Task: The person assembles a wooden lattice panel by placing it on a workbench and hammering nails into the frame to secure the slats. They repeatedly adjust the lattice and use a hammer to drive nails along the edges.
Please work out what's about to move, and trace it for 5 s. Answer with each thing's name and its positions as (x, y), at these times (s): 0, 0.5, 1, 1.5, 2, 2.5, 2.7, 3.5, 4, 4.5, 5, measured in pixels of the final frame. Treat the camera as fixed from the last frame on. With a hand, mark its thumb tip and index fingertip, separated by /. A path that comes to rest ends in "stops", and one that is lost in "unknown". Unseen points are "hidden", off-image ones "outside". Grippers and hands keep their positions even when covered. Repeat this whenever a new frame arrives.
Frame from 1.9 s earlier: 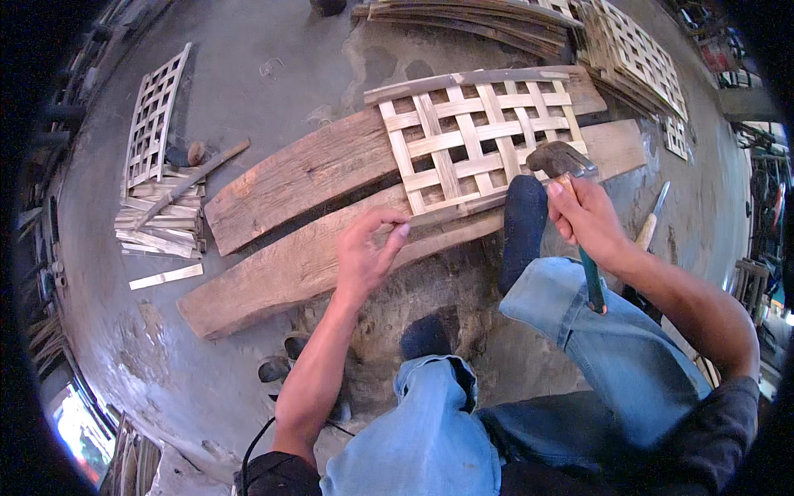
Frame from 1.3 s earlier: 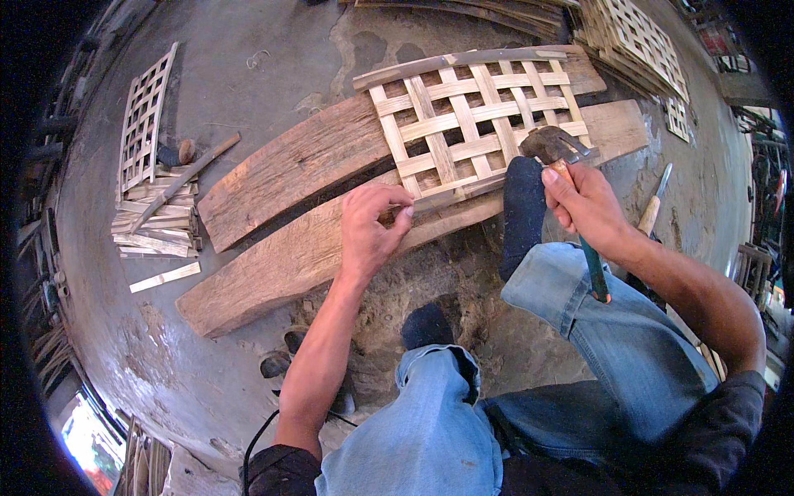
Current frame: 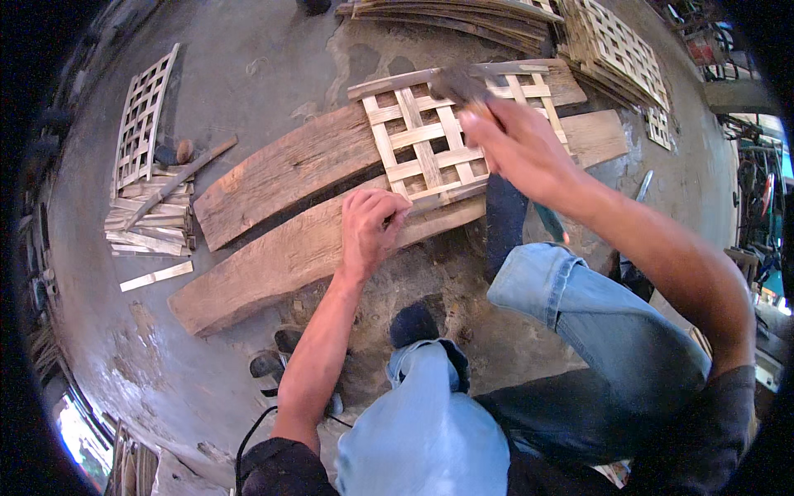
claw hammer with orange and teal handle: (490, 124) (453, 234) (460, 230) (457, 207) (458, 206) (454, 208) (457, 217) (449, 220) (448, 197) (445, 195) (452, 198)
left hand: (403, 212)/(405, 208) (406, 206)/(399, 186) (406, 206)/(401, 184) (408, 208)/(401, 180) (395, 224)/(387, 206) stops
right hand: (465, 115)/(483, 133) (443, 233)/(440, 235) (444, 226)/(444, 216) (439, 199)/(447, 205) (437, 203)/(451, 201) (432, 204)/(446, 196) (444, 214)/(445, 215) (433, 220)/(446, 226) (417, 194)/(438, 193) (416, 199)/(434, 192) (427, 204)/(444, 200)

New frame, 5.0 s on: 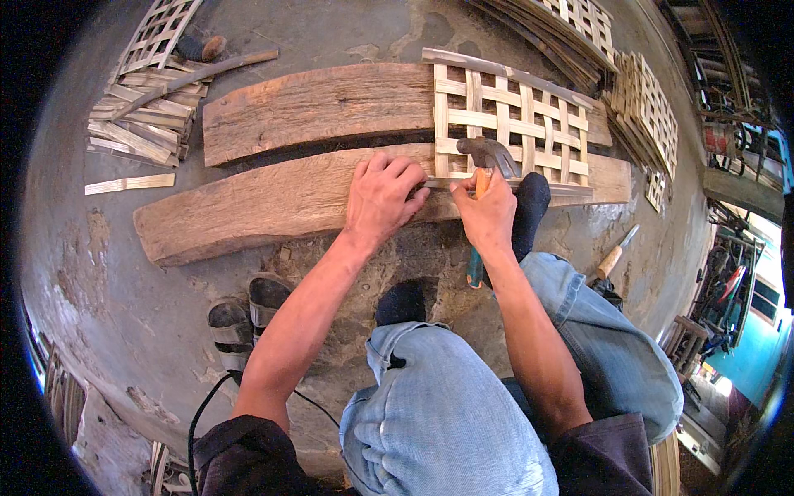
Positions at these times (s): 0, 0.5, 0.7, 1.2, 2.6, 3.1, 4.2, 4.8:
claw hammer with orange and teal handle: (481, 188) (477, 189) (484, 201) (496, 227) (510, 214) (476, 181) (542, 165) (583, 223)
right hand: (455, 187)/(474, 188) (449, 185)/(463, 187) (472, 188)/(470, 197) (479, 213)/(476, 225) (489, 201)/(485, 204) (445, 174)/(470, 174) (508, 153)/(527, 169) (562, 214)/(574, 213)

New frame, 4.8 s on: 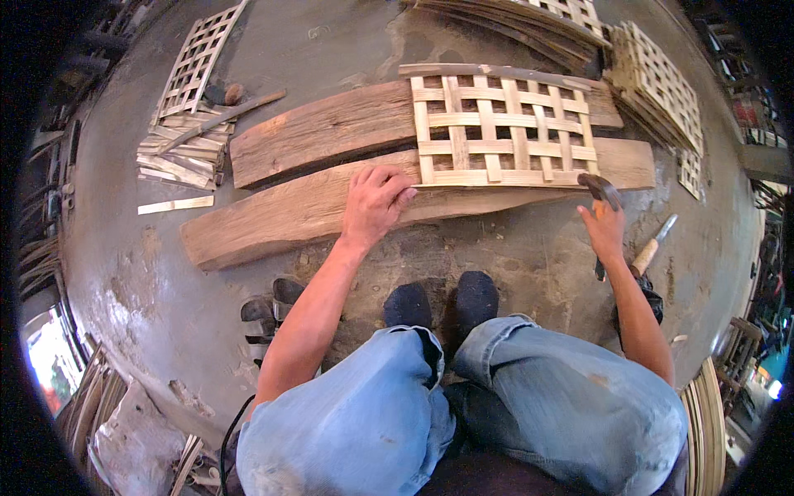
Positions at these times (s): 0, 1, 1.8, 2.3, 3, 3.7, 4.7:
claw hammer with orange and teal handle: (602, 213) (575, 174) (563, 178) (616, 186) (616, 197) stops
left hand: (413, 193)/(407, 185) (405, 180)/(404, 179) (406, 197)/(400, 177) (398, 203)/(395, 180) stops
right hand: (577, 207)/(591, 204) (551, 177)/(554, 155) (541, 186)/(544, 164) (597, 176)/(604, 170) (599, 182)/(609, 190) stops

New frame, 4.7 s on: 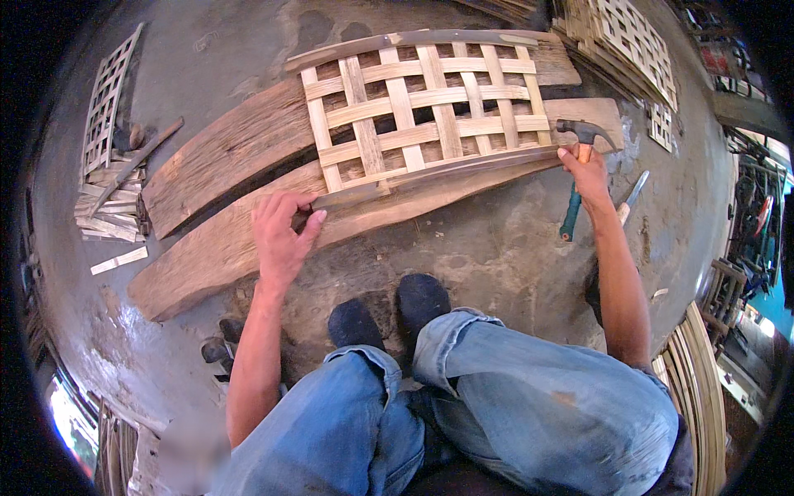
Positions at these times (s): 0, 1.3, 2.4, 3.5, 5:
claw hammer with orange and teal handle: (581, 167) (583, 167) (584, 166) (580, 162) (463, 145)
left hand: (320, 216)/(310, 201) (327, 214)/(315, 196) (328, 213)/(316, 196) (328, 206)/(316, 189) (335, 207)/(325, 189)
right hand: (559, 150)/(567, 158) (566, 148)/(572, 154) (569, 142)/(579, 149) (565, 138)/(575, 147) (408, 139)/(451, 148)

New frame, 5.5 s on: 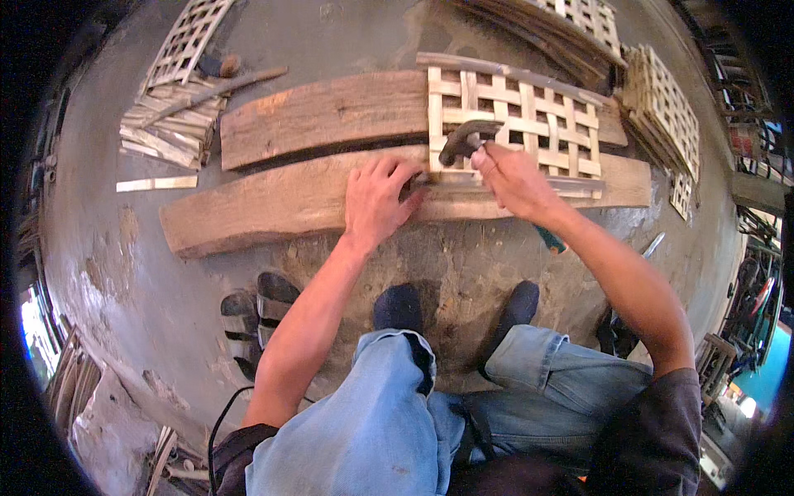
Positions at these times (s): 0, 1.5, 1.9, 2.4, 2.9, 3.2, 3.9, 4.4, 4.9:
claw hammer with orange and teal handle: (496, 171) (493, 169) (481, 184) (475, 175) (629, 196) (615, 205) (613, 220) stops
right hand: (474, 153)/(487, 170) (464, 144)/(482, 162) (447, 192)/(459, 182) (443, 179)/(454, 170) (609, 172)/(618, 178) (601, 183)/(609, 193) (602, 197)/(610, 206) stops

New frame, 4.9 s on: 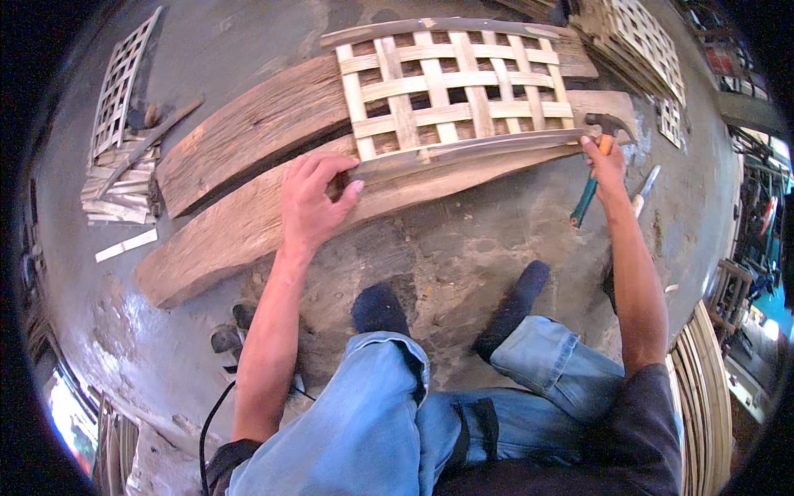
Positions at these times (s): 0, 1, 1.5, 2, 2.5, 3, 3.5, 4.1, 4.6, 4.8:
long dark bamboo strip: (478, 146) (477, 148) (472, 146) (476, 145) (476, 141) (472, 144) (467, 148) stops
left hand: (354, 186)/(351, 165) (332, 112)/(326, 101) (352, 116)/(333, 104) (348, 122)/(329, 109) (342, 149)/(333, 130) (347, 185)/(342, 162) (337, 200)/(331, 162) (341, 195)/(335, 151) stops
right hand: (583, 136)/(591, 143) (587, 136)/(593, 141) (586, 136)/(593, 142) (588, 136)/(596, 141) (591, 134)/(598, 136) (587, 134)/(591, 134) (576, 132)/(582, 139) (571, 143)/(581, 136) (568, 146)/(572, 137) (566, 145)/(575, 141)

